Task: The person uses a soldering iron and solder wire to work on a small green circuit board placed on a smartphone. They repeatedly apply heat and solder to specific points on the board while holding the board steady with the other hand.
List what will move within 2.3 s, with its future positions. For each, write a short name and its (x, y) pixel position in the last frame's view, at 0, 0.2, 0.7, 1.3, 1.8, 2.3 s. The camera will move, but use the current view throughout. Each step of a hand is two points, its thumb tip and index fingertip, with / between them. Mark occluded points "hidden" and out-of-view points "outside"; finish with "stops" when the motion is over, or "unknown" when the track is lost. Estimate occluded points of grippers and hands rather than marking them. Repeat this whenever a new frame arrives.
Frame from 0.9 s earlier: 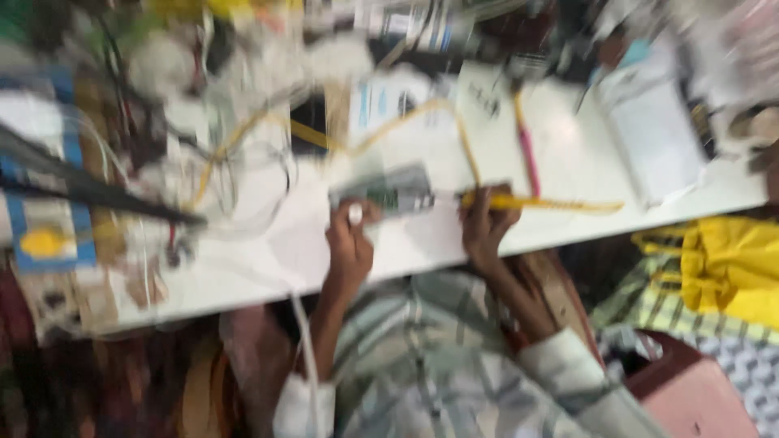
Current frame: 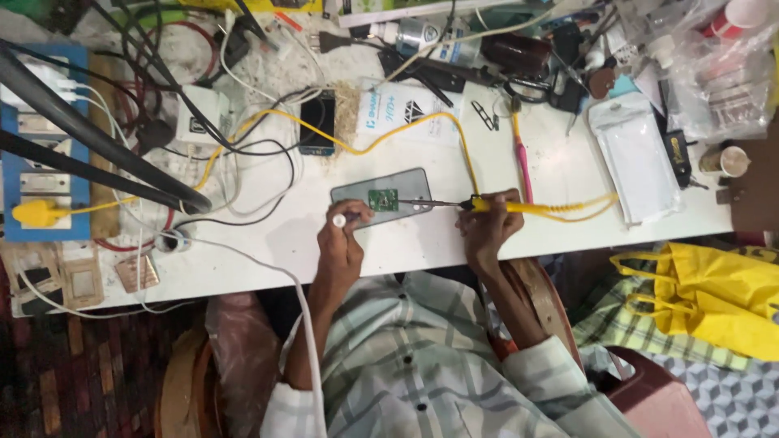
right hand: (502, 193)/(491, 201) (499, 195)/(488, 201) (495, 197)/(484, 201) (485, 198)/(478, 209) (504, 204)/(492, 208) (499, 193)/(492, 199)

